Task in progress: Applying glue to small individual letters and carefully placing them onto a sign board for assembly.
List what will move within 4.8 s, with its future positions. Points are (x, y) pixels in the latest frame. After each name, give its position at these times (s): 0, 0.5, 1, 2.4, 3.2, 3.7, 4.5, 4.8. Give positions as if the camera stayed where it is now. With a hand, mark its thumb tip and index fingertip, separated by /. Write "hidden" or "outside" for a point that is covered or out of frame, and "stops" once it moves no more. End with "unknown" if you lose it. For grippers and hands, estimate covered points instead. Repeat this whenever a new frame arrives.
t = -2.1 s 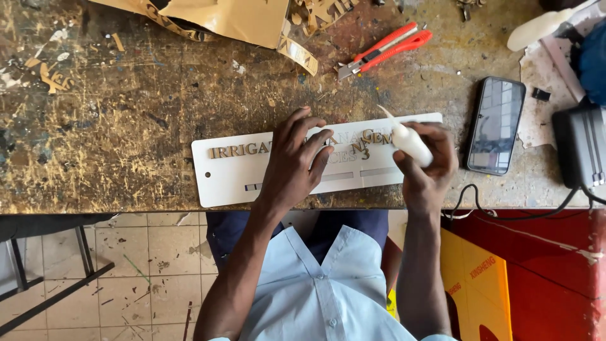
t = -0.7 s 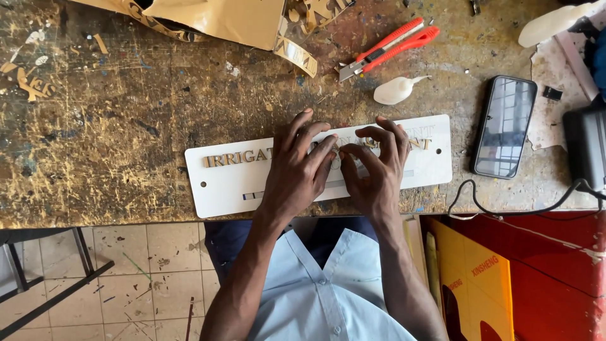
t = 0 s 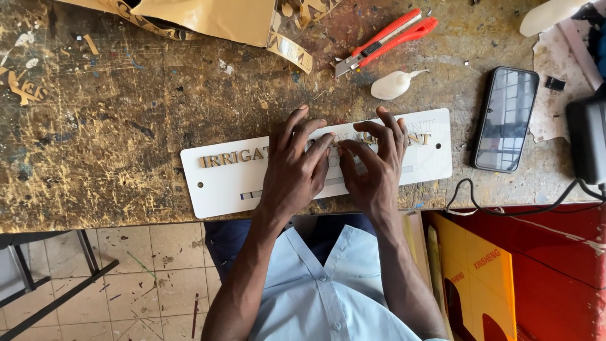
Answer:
small white glue bottle with thin nozzle: (392, 85) (392, 85) (392, 85) (392, 85) (392, 85) (396, 123) (372, 168) (362, 173)
gold letter A: (335, 144) (336, 142) (334, 143) (322, 175) (322, 175) hidden hidden hidden
gold letter N: (357, 202) (357, 202) (357, 202) (357, 202) (357, 202) (357, 202) (280, 196) (273, 189)
left hand: (327, 149)/(334, 139) (328, 148)/(334, 139) (327, 149)/(333, 138) (315, 154)/(324, 140) (295, 163)/(298, 151) (317, 174)/(315, 160) (291, 162)/(287, 152) (292, 163)/(288, 154)
right hand: (343, 147)/(342, 147) (346, 151)/(339, 149) (345, 150)/(338, 148) (355, 152)/(350, 138) (397, 114)/(443, 83) (388, 132)/(406, 107) (364, 178)/(377, 158) (353, 181)/(368, 163)

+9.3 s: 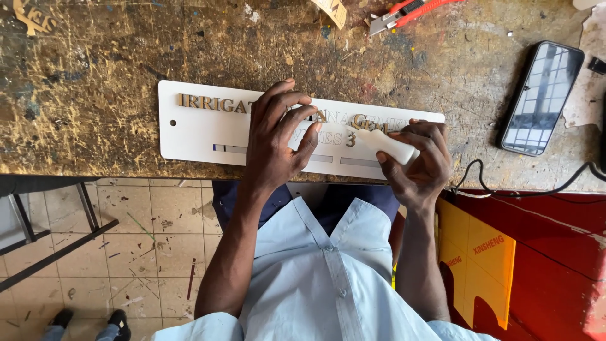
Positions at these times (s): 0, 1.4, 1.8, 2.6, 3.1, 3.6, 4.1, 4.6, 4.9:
small white glue bottle with thin nozzle: (390, 147) (440, 70) stops
gold letter N: (321, 116) (334, 118) stops
left hand: (320, 123)/(317, 113) (330, 124)/(331, 112) stops
right hand: (379, 154)/(394, 136) (345, 129)/(349, 111) (340, 124)/(343, 114) (341, 123)/(341, 114) (348, 122)/(344, 111) (359, 120)/(353, 113) (356, 121)/(352, 116) (347, 126)/(339, 126) (346, 125)/(338, 126)

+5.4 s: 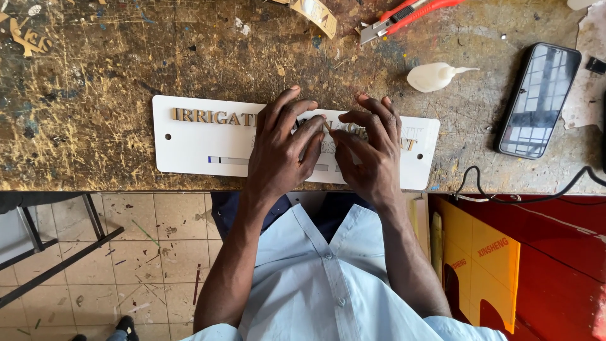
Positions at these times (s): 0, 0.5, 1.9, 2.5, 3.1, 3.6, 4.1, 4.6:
small white glue bottle with thin nozzle: (432, 77) (432, 77) (432, 77) (427, 83) (447, 120) stops
gold letter M: hidden hidden (376, 131) (376, 131) (376, 131) (376, 131) (376, 131) (386, 140)
left hand: (323, 132)/(325, 120) (322, 132)/(324, 121) (304, 139)/(320, 120) (338, 153)/(340, 136) (361, 146)/(361, 135) (368, 143)/(367, 135) (365, 124)/(365, 125) (369, 145)/(365, 137)
right hand: (339, 134)/(332, 135) (338, 134)/(331, 135) (424, 128)/(436, 111) (422, 93)/(440, 80) (438, 127)/(460, 109) (438, 126)/(456, 110) stops

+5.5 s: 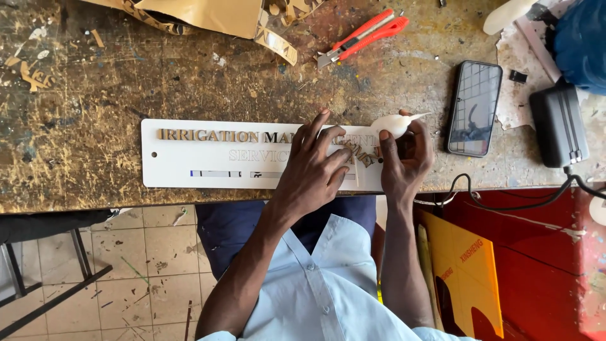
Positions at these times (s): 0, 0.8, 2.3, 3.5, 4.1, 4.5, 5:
small white glue bottle with thin nozzle: (391, 127) (413, 131) (358, 151) (358, 151) (361, 153) (363, 153) (357, 153)
left hand: (346, 168)/(346, 157) (331, 158)/(334, 148) (291, 149)/(293, 135) stops
right hand: (383, 133)/(399, 119) (404, 134)/(428, 108) (348, 159)/(360, 144) (347, 160)/(359, 143) (350, 162)/(363, 147) (352, 162)/(365, 147) (346, 161)/(359, 144)

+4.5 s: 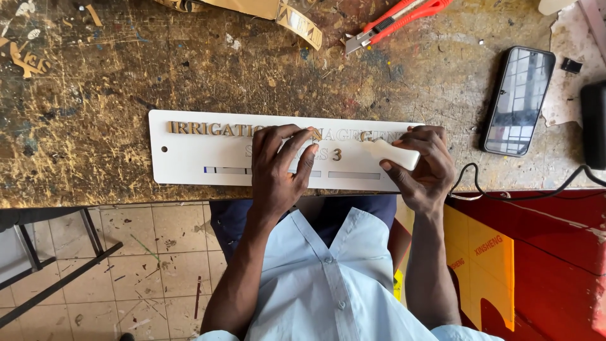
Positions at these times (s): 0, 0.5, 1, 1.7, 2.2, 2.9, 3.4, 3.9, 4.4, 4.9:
small white glue bottle with thin nozzle: (394, 154) (388, 154) (387, 157) (392, 155) (431, 143) (438, 96) stops
gold letter A: (315, 135) (314, 134) (315, 136) (317, 135) (329, 141) (334, 141) (332, 141) stops
left hand: (315, 145)/(314, 130) (316, 146)/(315, 131) (316, 146)/(315, 131) (316, 146)/(315, 131) (325, 146)/(330, 138) (330, 149)/(334, 140) (332, 147)/(334, 137) (327, 146)/(335, 133) stops
right hand: (381, 163)/(395, 146) (375, 162)/(390, 144) (373, 167)/(386, 149) (379, 163)/(394, 145) (426, 150)/(449, 139) (446, 105)/(500, 88) (342, 147)/(343, 145) stops

